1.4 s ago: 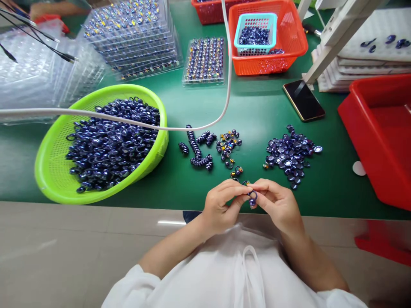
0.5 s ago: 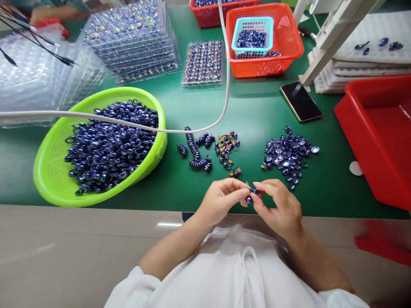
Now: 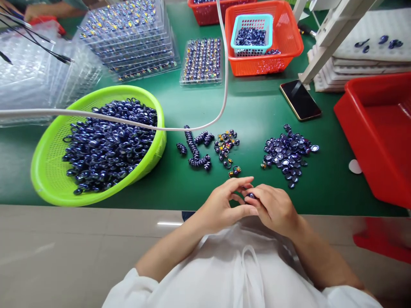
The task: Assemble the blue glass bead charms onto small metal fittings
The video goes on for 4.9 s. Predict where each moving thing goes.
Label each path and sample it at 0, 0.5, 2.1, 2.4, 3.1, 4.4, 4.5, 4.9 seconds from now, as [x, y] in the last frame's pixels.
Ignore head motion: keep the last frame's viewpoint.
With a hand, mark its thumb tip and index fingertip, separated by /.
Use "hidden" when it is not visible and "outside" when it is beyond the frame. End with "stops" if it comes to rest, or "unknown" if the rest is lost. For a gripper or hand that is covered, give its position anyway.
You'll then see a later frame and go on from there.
blue bead charm with ring: [251, 196] [248, 200] [100, 158] hidden hidden hidden hidden hidden
blue and gold bead fitting with ring: hidden [244, 185] [244, 185] [244, 185] [247, 199] [243, 191] stops
left hand: [258, 211]/[256, 183] [260, 211]/[260, 198] [101, 152]/[89, 144] unknown
right hand: [251, 199]/[247, 197] [249, 205]/[244, 204] [258, 183]/[253, 169] [254, 185]/[245, 175] [251, 196]/[244, 194] [248, 195]/[246, 193] [251, 195]/[247, 194] [252, 193]/[250, 195]

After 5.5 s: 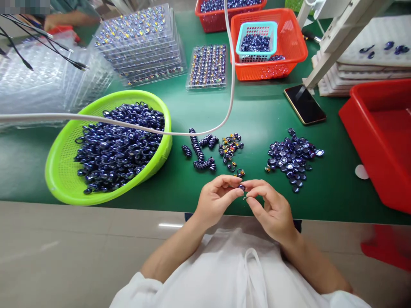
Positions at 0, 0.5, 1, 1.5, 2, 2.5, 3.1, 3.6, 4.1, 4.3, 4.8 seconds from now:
small dark blue bead shell: [242, 187] [243, 186] [248, 192] [248, 196] [245, 188] [242, 188] [247, 188] [251, 190] [248, 191] [248, 192] [250, 189]
left hand: [243, 191]/[240, 183] [246, 191]/[246, 183] [248, 196]/[255, 189] [248, 200]/[257, 194] [247, 193]/[246, 187] [243, 190]/[242, 186] [250, 191]/[251, 187] [251, 196]/[255, 188] [250, 192]/[250, 190] [250, 192]/[250, 190] [252, 189]/[252, 187]
right hand: [250, 198]/[249, 199] [254, 199]/[251, 198] [253, 191]/[253, 192] [250, 194]/[254, 200] [247, 189]/[249, 191] [256, 192]/[252, 192] [252, 196]/[250, 196] [253, 191]/[257, 195] [258, 197]/[249, 192] [258, 204]/[244, 206] [250, 204]/[249, 197]

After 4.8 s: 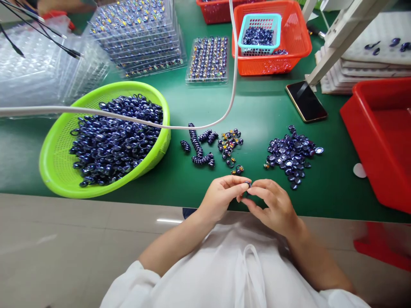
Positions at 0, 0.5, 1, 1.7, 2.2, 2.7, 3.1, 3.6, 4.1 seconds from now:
blue and gold bead fitting with ring: [245, 193] [250, 197] [250, 198] [248, 196] [252, 196] [253, 198] [257, 199] [251, 184] [250, 189]
small dark blue bead shell: [249, 185] [246, 183] [248, 187] [248, 190] [251, 189] [251, 192] [255, 193] hidden hidden
round glossy blue cap: [294, 187] [294, 187] [294, 187] [294, 187] [294, 187] [294, 187] [294, 187] [293, 184] [256, 187]
left hand: [251, 185]/[250, 183] [248, 184]/[247, 181] [249, 191]/[252, 184] [246, 193]/[253, 187] [250, 194]/[253, 186] [250, 195]/[253, 192] [253, 197]/[257, 194] [255, 184]/[252, 182] [252, 185]/[248, 179]
right hand: [248, 200]/[247, 193] [256, 201]/[250, 193] [257, 198]/[254, 197] [256, 195]/[252, 194] [256, 192]/[253, 191] [256, 192]/[253, 193] [260, 194]/[257, 196] [294, 189]/[292, 183] [259, 189]/[258, 187]

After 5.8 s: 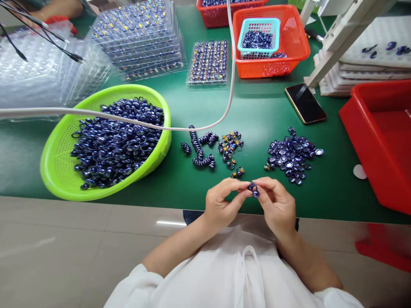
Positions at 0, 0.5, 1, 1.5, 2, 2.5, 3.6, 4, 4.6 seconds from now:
right hand: [256, 189]/[254, 184] [256, 189]/[254, 186] [256, 193]/[254, 187] [259, 196]/[257, 191] [260, 195]/[257, 191] [260, 195]/[260, 192] [256, 195]/[259, 190] [255, 196]/[254, 190] [254, 198]/[253, 193]

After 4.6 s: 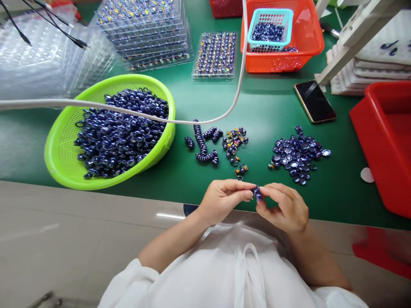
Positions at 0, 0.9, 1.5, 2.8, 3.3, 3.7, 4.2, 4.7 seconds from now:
blue and gold bead fitting with ring: [258, 196] [260, 195] [258, 199] [253, 203] [255, 197] [251, 200] [240, 197] hidden
left hand: [255, 195]/[256, 189] [255, 196]/[262, 189] [254, 196]/[260, 191] [257, 195]/[254, 196] [261, 209]/[260, 184] [260, 209]/[262, 195] [249, 212]/[248, 186] [143, 131]/[103, 104]
right hand: [257, 196]/[257, 191] [262, 195]/[260, 191] [257, 193]/[254, 187] [255, 199]/[253, 191] [255, 201]/[250, 196] [253, 203]/[246, 202] [242, 202]/[232, 193] [256, 174]/[247, 163]

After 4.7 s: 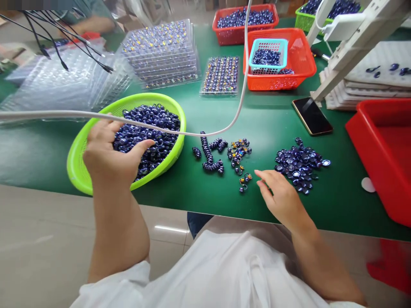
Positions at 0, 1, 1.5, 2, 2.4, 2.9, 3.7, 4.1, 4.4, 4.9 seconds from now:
blue and gold bead fitting with ring: [248, 178] [260, 196] [257, 212] [257, 215] [267, 204] [260, 204] [263, 195] [261, 195] [259, 193] [258, 196]
small dark blue bead shell: hidden hidden hidden hidden hidden [224, 173] [255, 192] [256, 192] [253, 191] [256, 196]
left hand: [159, 144]/[128, 121] [261, 201]/[260, 196] [263, 218]/[260, 218] [263, 217]/[259, 220] [227, 178]/[230, 171] [225, 175]/[227, 175] [258, 197]/[259, 190] [260, 199]/[259, 191] [260, 198]/[256, 190] [261, 203]/[258, 194]
right hand: [260, 183]/[251, 172] [266, 196]/[266, 191] [262, 218]/[255, 214] [261, 215]/[257, 216] [272, 202]/[274, 206] [267, 201]/[268, 207] [268, 195]/[266, 198] [263, 194]/[263, 193] [263, 198]/[262, 196] [261, 196]/[262, 200]

